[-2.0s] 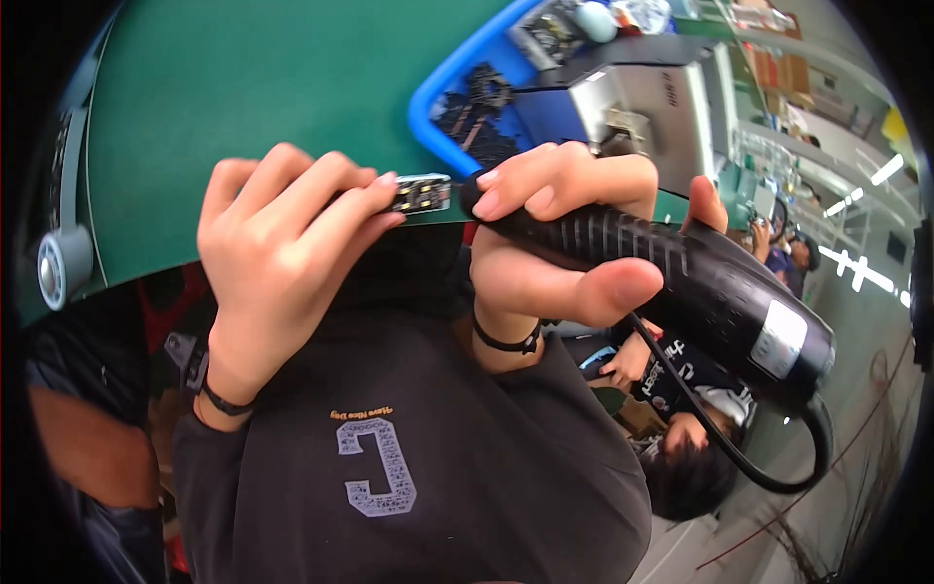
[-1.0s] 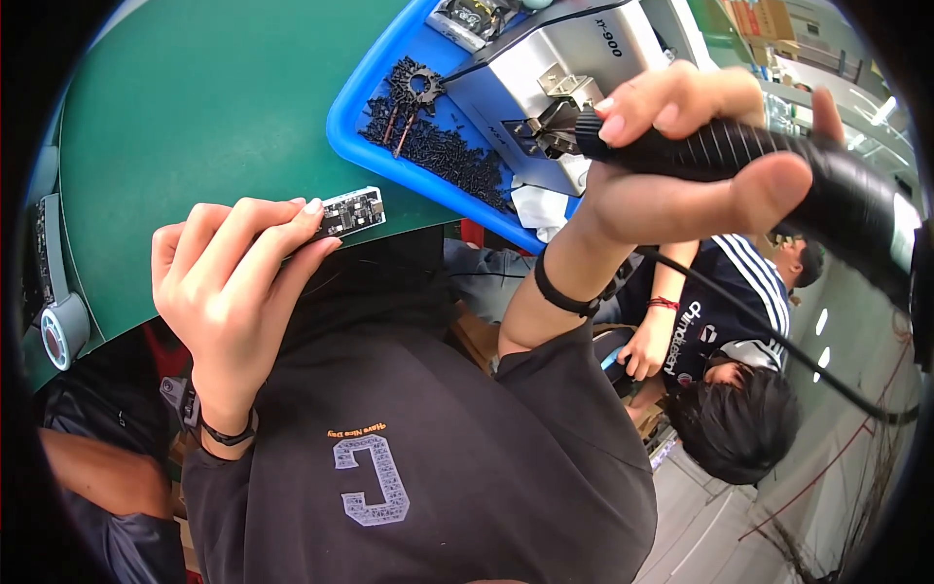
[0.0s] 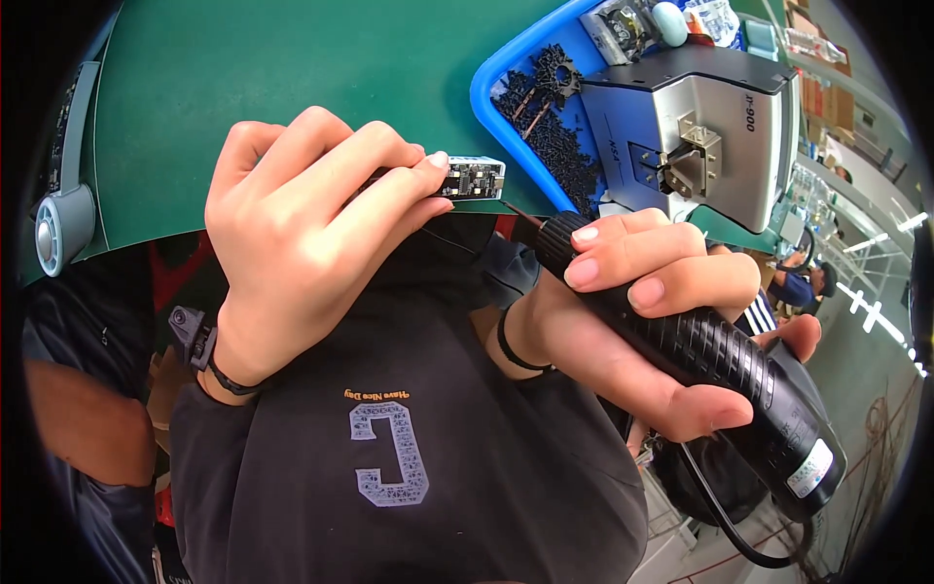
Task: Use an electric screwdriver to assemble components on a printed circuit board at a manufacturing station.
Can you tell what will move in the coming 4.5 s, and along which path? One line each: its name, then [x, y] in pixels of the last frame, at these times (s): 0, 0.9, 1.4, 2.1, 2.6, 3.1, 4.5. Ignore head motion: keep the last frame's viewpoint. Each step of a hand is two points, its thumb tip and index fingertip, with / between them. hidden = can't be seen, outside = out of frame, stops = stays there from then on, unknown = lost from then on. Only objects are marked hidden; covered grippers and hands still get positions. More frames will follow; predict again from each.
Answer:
black corded electric screwdriver: [700, 358] [714, 392] [743, 372] [827, 273] [696, 378] [633, 328] [782, 351]
left hand: [425, 196]/[422, 164] [389, 175]/[413, 148] [375, 166]/[410, 128] [373, 189]/[334, 117] [401, 192]/[378, 124] [402, 189]/[383, 131] [377, 181]/[349, 130]
right hand: [729, 456]/[827, 297] [695, 263]/[713, 209] [759, 412]/[757, 325] [849, 314]/[856, 210] [741, 515]/[871, 367] [644, 476]/[769, 235] [806, 419]/[849, 346]

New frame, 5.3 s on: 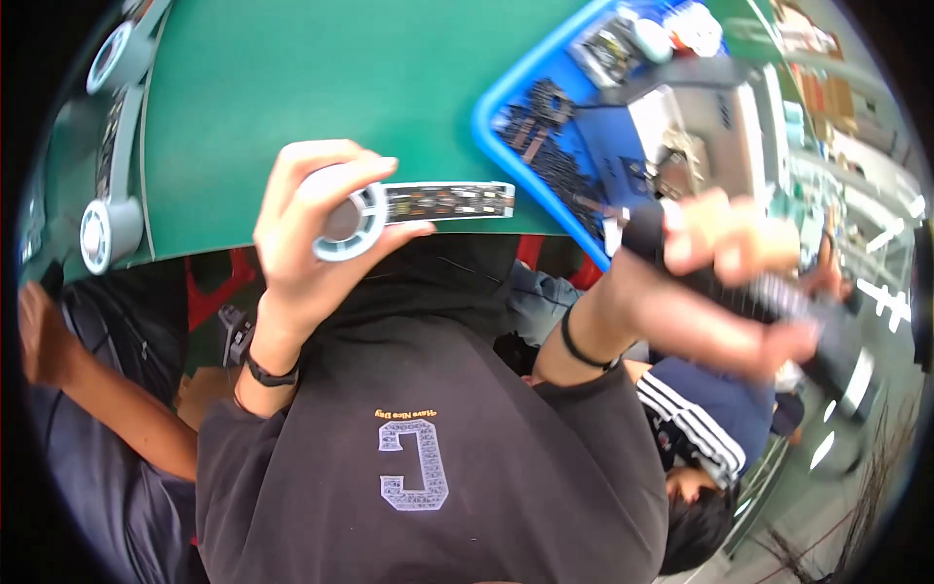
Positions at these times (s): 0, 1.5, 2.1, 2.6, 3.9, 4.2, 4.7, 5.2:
black corded electric screwdriver: [752, 299] [578, 338] [616, 393] [661, 323] [721, 434] [736, 439] [807, 295] [821, 250]
light blue handheld fan with exposed circuit board: [401, 204] [410, 204] [400, 207] [328, 74] [379, 37] stops
light blue handheld fan with exposed circuit board: [114, 193] [114, 193] [114, 193] [114, 193] [330, 195] [371, 187] [396, 212] [398, 207]
left hand: [407, 215]/[374, 154] [418, 221]/[398, 174] [409, 224]/[393, 170] [325, 103]/[300, 38] [327, 202]/[334, 165] [370, 208]/[395, 170] [409, 232]/[411, 205] [414, 225]/[417, 192]
right hand: [814, 368]/[833, 243] [664, 480]/[717, 244] [452, 454]/[554, 168] [699, 376]/[712, 241] [720, 554]/[767, 530] [714, 511]/[774, 466] [841, 307]/[849, 239] [830, 231]/[831, 184]

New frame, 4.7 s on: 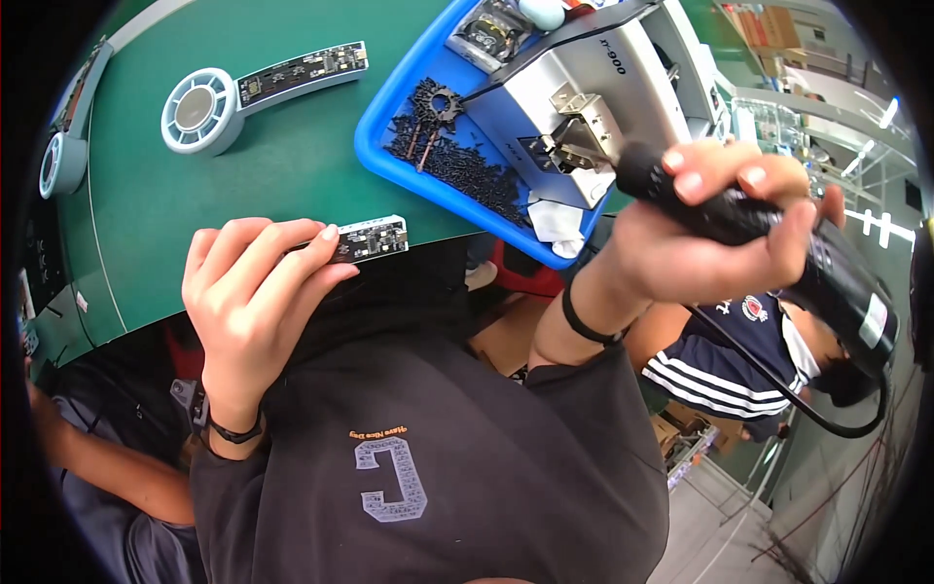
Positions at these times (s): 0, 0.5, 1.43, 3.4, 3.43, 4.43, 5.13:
black corded electric screwdriver: [766, 237] [770, 180] [593, 259] [747, 189] [742, 217] [586, 309] [604, 314]
left hand: [330, 263]/[322, 238] [334, 256]/[324, 225] [345, 261]/[329, 231] [338, 254]/[322, 233] [337, 253]/[321, 233] [351, 255]/[329, 235] [346, 253]/[325, 240]
right hand: [811, 242]/[805, 160] [775, 155]/[764, 100] [593, 190]/[651, 93] [733, 137]/[764, 95] [734, 159]/[752, 110] [533, 253]/[609, 161] [502, 256]/[612, 215]

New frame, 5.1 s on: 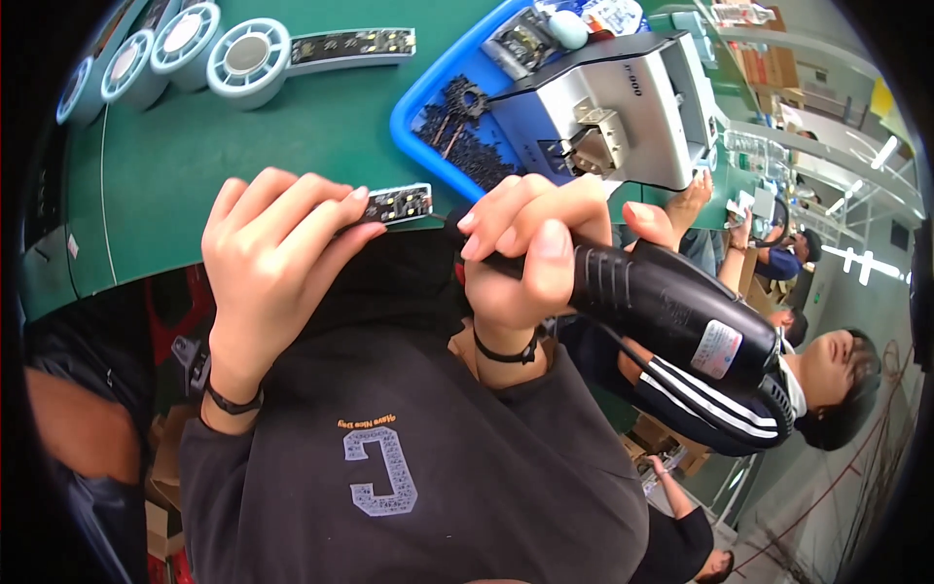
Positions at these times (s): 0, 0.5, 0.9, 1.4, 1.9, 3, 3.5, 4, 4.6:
black corded electric screwdriver: [620, 289] [746, 243] [751, 156] [576, 307] [495, 273] [387, 240] [371, 200] [379, 166] hidden
light blue handheld fan with exposed circuit board: [339, 209] [340, 210] [337, 211] [327, 219] [327, 221] [341, 219] [328, 220] [335, 198] [319, 199]
left hand: [368, 223]/[351, 207] [362, 223]/[354, 200] [358, 225]/[349, 201] [331, 242]/[308, 182] [354, 228]/[310, 178] [355, 229]/[320, 185] [350, 221]/[313, 173] [346, 207]/[297, 153] [349, 196]/[284, 139]
right hand: [534, 232]/[632, 206] [751, 196]/[791, 177] [721, 120]/[763, 89] [667, 348]/[764, 190] [559, 279]/[695, 80] [380, 201]/[424, 49] [329, 105]/outside [261, 110]/outside [212, 183]/[218, 78]

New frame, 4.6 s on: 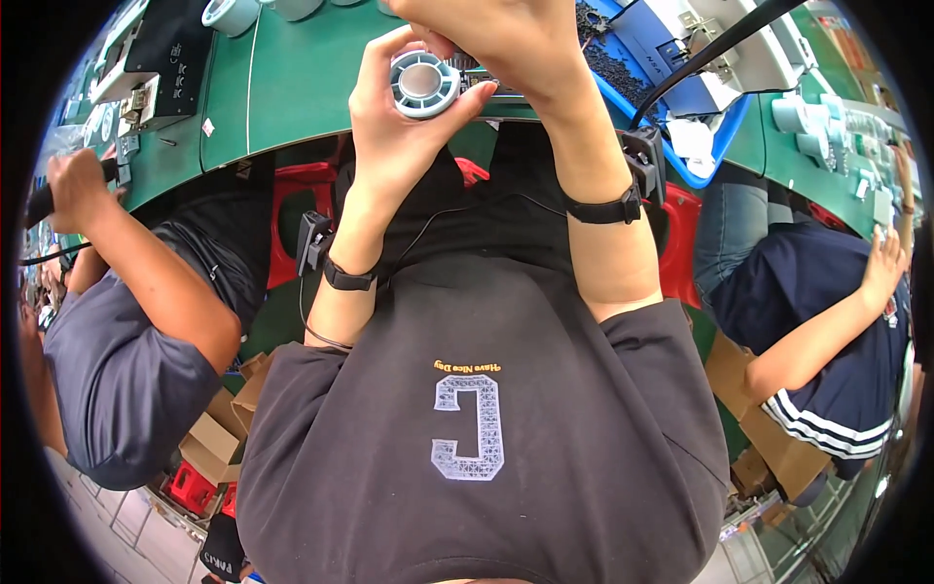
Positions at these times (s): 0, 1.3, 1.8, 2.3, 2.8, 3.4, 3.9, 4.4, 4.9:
black corded electric screwdriver: hidden [877, 204] [844, 99] [836, 91] [578, 39] [535, 28] [525, 24] [620, 39] [723, 147]
light blue handheld fan with exposed circuit board: [461, 85] [475, 90] [472, 91] [473, 83] [462, 81] [462, 82] [463, 82] [472, 83] outside
left hand: [489, 87]/[432, 33] [480, 111]/[439, 56] [471, 120]/[435, 61] [486, 112]/[442, 52] [501, 111]/[459, 48] [504, 110]/[465, 52] [499, 108]/[467, 58] [479, 113]/[470, 66] [458, 25]/outside
right hand: outside [882, 155]/[841, 149] unknown

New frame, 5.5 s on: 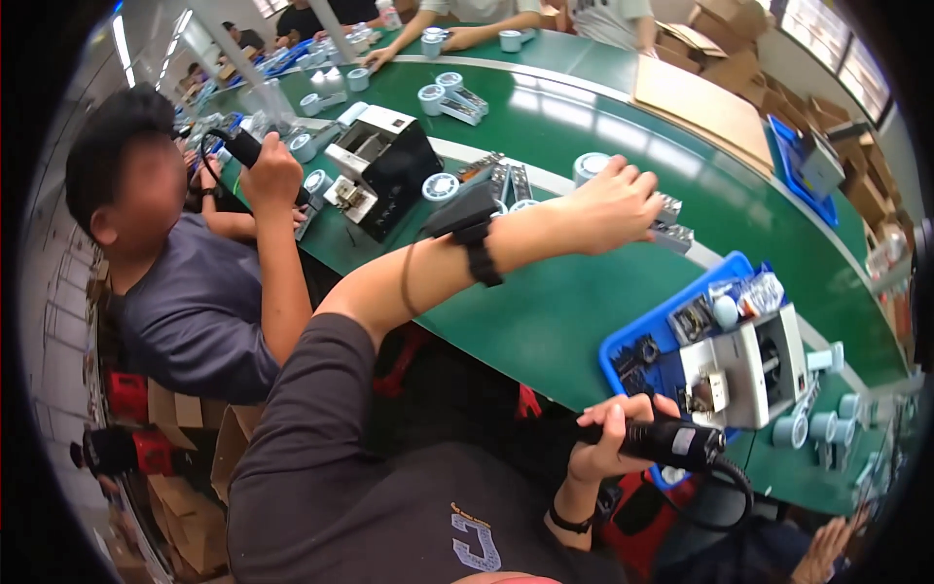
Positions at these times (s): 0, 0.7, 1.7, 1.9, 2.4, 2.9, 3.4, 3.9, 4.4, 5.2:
black corded electric screwdriver: [654, 441] [675, 419] [769, 510] [781, 445] [784, 364] [666, 406] [649, 413] [627, 406] [618, 398] [668, 397]
light blue handheld fan with exposed circuit board: [628, 185] [640, 145] hidden hidden hidden hidden hidden hidden hidden hidden
light blue handheld fan with exposed circuit board: [639, 222] [650, 173] hidden hidden hidden hidden hidden hidden hidden hidden
light blue handheld fan with exposed circuit board: [522, 197] [512, 198] [533, 325] [535, 329] [548, 366] stops
left hand: [643, 239]/[639, 204] [590, 226]/[580, 183] [524, 333]/[545, 311] [527, 338]/[545, 321] [544, 378]/[562, 359] [558, 382]/[560, 365] [561, 385]/[568, 363] stops
right hand: [615, 405]/[661, 387] [644, 375]/[688, 357] [788, 485]/[814, 464] [783, 418]/[830, 398] [760, 340]/[796, 307] [670, 386]/[737, 343] [662, 393]/[731, 349] [645, 399]/[695, 348] [647, 396]/[660, 349] [668, 368]/[709, 345]

